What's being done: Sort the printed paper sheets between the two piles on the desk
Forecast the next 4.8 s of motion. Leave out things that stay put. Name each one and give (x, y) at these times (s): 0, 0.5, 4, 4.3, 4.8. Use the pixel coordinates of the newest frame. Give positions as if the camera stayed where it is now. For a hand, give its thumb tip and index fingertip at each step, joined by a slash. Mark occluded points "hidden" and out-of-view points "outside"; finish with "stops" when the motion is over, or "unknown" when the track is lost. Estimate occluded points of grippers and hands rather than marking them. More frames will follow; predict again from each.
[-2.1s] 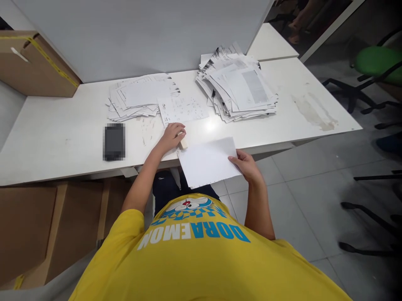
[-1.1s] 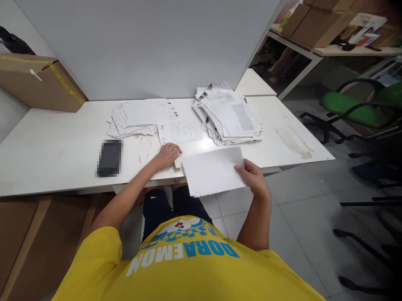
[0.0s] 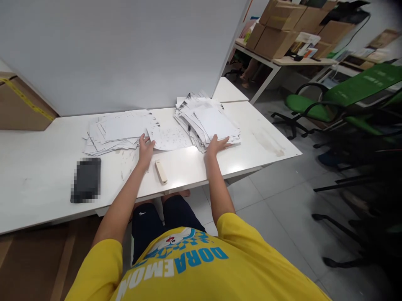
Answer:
paper sheets with handwritten notes: (170, 137) (170, 138) (193, 121) (203, 158) (196, 177)
left hand: (152, 141)/(144, 134) (153, 145)/(149, 132) (166, 150)/(167, 145) (170, 151)/(170, 152) (167, 164)/(170, 157)
right hand: (216, 136)/(229, 138) (211, 129)/(227, 126) (203, 135)/(202, 134) (203, 170)/(201, 167) unknown

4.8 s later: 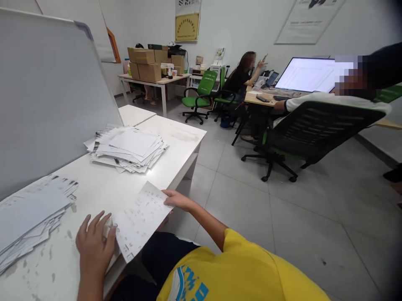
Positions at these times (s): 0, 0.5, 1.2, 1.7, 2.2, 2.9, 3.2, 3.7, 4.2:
paper sheets with handwritten notes: (145, 215) (152, 239) (154, 227) (155, 222) (155, 218) (146, 154) (144, 151) stops
left hand: (112, 226)/(112, 214) (111, 225)/(118, 218) (114, 226)/(121, 218) (116, 227)/(123, 218) (116, 228)/(124, 219) (111, 229)/(111, 217) stops

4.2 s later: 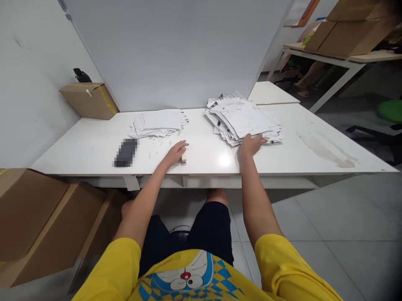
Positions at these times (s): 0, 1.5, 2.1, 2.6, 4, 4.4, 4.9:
paper sheet with faint printed text: (162, 120) (173, 122) (187, 122) (192, 114) (194, 115) (194, 117) hidden
paper sheet with printed tables: hidden hidden hidden (151, 123) (161, 124) (160, 113) (193, 117)
left hand: (185, 147)/(189, 145) (172, 131)/(175, 132) (171, 125)/(174, 124) (164, 130)/(160, 123) (162, 124)/(165, 126) (149, 116)/(151, 125) (175, 127)/(179, 128)
right hand: (249, 136)/(259, 133) (191, 126)/(194, 123) (198, 123)/(200, 123) (204, 122)/(206, 121) stops

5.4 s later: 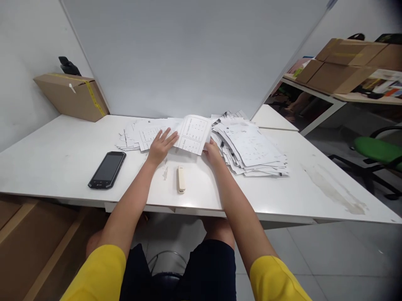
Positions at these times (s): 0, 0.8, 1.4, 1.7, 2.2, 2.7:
paper sheet with printed tables: (192, 135) (189, 143) stops
left hand: (167, 142)/(180, 137) (178, 152)/(181, 146) (172, 143)/(168, 134) stops

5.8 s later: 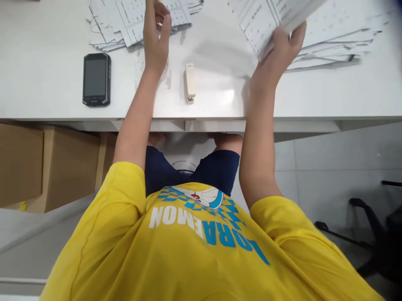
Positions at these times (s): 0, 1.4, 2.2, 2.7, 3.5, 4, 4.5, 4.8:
cream stapler: (190, 82) (187, 90) (182, 92) (175, 95) (171, 89) stops
paper sheet with printed tables: (276, 18) (220, 121) (340, 5) (312, 4) (314, 13) outside stops
paper sheet with printed tables: (139, 17) (139, 17) (139, 17) (139, 17) (139, 17) (165, 26) (176, 9) outside
right hand: (288, 22)/(292, 3) (252, 123)/(250, 113) (361, 32)/(376, 26) (315, 21)/(333, 11) (300, 33)/(356, 12) (259, 25)/(263, 15) (202, 21)/(206, 17) (213, 17)/(217, 0)

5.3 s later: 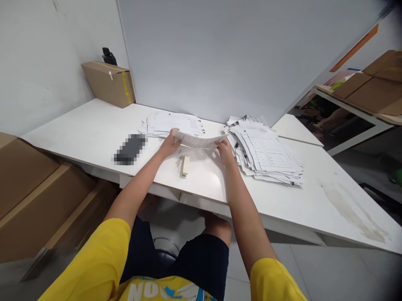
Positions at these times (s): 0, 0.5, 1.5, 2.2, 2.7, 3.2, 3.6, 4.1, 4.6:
paper sheet with printed tables: (200, 140) (234, 139) (210, 196) (222, 197) (261, 141) (267, 148) (270, 139) (278, 150) (278, 150)
right hand: (215, 143)/(215, 137) (240, 163)/(241, 157) (232, 202)/(231, 190) (250, 202)/(250, 189) (276, 148)/(276, 146) (275, 155)/(274, 150) (266, 153)/(281, 152) (264, 159)/(284, 152) (242, 154)/(245, 146)

